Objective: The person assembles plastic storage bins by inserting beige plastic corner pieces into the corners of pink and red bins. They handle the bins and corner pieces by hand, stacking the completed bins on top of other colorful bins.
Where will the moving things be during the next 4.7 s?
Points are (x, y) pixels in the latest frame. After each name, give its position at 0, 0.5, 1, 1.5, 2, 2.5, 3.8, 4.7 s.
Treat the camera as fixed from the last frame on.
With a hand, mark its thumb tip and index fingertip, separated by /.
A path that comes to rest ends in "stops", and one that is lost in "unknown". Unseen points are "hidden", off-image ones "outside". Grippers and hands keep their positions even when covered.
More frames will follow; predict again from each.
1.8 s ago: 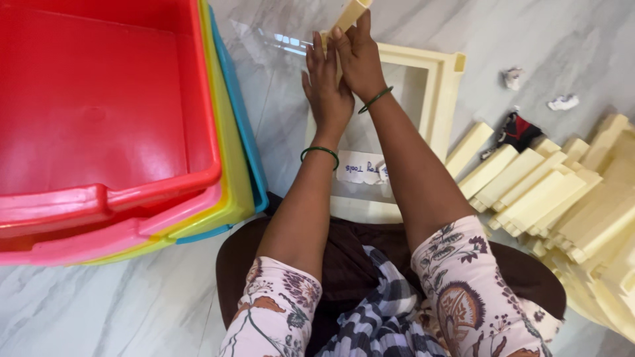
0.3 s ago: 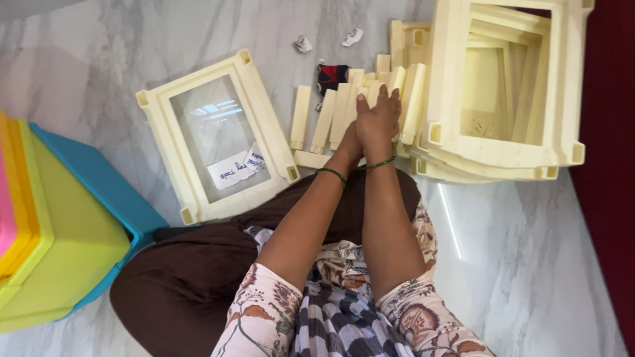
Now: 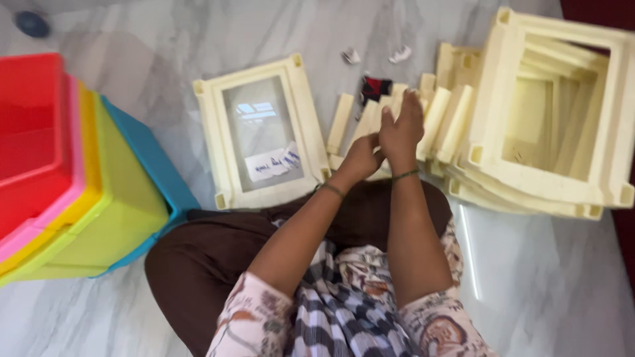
beige rectangular plastic frame: (261, 134) (254, 137) (235, 124) (227, 109) (233, 114) (247, 96) (217, 161) (220, 147)
short beige plastic corner piece: hidden hidden hidden hidden (213, 178) (229, 152) (167, 168) (157, 160)
short beige plastic corner piece: hidden hidden hidden hidden hidden (332, 91) (293, 144) (287, 107)
left hand: (386, 151)/(386, 138) (286, 197)/(285, 186) (277, 180)/(268, 155) (182, 163)/(182, 156) (187, 151)/(208, 154) (211, 145)/(215, 130) (168, 155)/(144, 134) (174, 161)/(160, 166)
right hand: (384, 111)/(405, 93) (305, 187)/(294, 173) (293, 169)/(280, 149) (292, 141)/(286, 127) (301, 129)/(310, 103) (239, 179)/(235, 159) (173, 186)/(155, 149) (177, 158)/(141, 150)

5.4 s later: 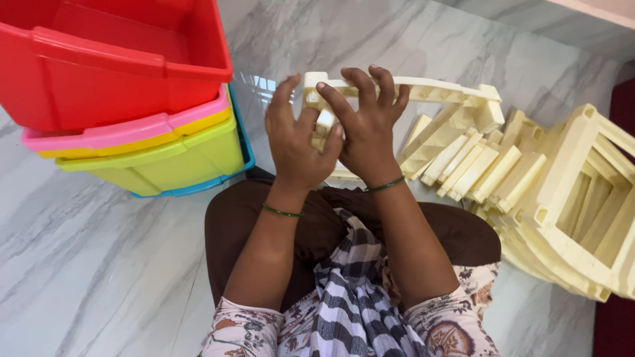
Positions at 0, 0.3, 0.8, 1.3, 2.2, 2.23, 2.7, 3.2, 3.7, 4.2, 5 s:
beige rectangular plastic frame: (399, 124) (399, 144) (417, 140) (398, 134) (362, 121) (361, 121) (355, 122) (353, 122) (358, 123) (357, 128) (340, 112)
short beige plastic corner piece: (323, 123) (327, 151) (474, 181) (471, 167) (417, 186) stops
short beige plastic corner piece: (489, 115) (501, 145) (527, 143) (532, 143) (486, 113) (486, 113) (468, 115) (470, 123) (424, 167) (406, 167) (399, 174)
short beige plastic corner piece: hidden hidden hidden (377, 167) (334, 162) (333, 162) (324, 157) (322, 160) (325, 160) (316, 160) hidden
left hand: (336, 125)/(317, 108) (315, 118)/(310, 89) (372, 123)/(355, 102) (465, 149)/(479, 118) (438, 101)/(450, 85) (438, 100)/(450, 85) (439, 104)/(443, 84) (434, 100)/(438, 84) (425, 111)/(433, 87) (386, 109)/(411, 89) (288, 139)/(269, 123)
right hand: (328, 116)/(321, 85) (324, 150)/(336, 114) (464, 164)/(505, 157) (462, 166)/(477, 159) (461, 144)/(477, 134) (454, 141)/(475, 130) (441, 114)/(461, 110) (439, 124)/(455, 122) (417, 168)/(421, 160) (395, 178)/(401, 161) (385, 134)/(388, 141)

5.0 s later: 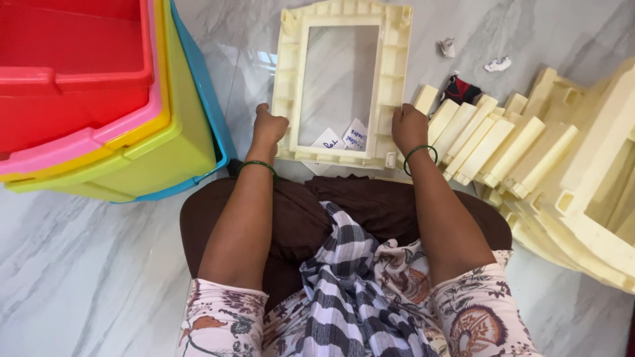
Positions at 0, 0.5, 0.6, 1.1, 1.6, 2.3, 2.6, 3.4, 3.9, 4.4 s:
beige rectangular plastic frame: (342, 84) (339, 68) (338, 67) (342, 67) (344, 71) (341, 67) (351, 73) (349, 76) (332, 80) (331, 80)
short beige plastic corner piece: hidden hidden hidden (299, 138) (298, 137) (316, 114) (398, 141) hidden hidden hidden
left hand: (285, 120)/(265, 103) (289, 131)/(285, 106) (285, 139)/(286, 115) (283, 138)/(288, 126) (283, 135)/(289, 127) (319, 127)/(311, 104) (389, 150)/(393, 129) (391, 171)/(402, 155) (366, 160)/(372, 138) (371, 159)/(374, 145)
right hand: (396, 107)/(400, 115) (383, 103)/(395, 86) (363, 113)/(370, 92) (300, 151)/(294, 129) (300, 150)/(293, 131) (311, 134)/(319, 101) (399, 154)/(403, 132) (423, 152)/(426, 140) (383, 156)/(382, 137) (378, 158)/(381, 140)

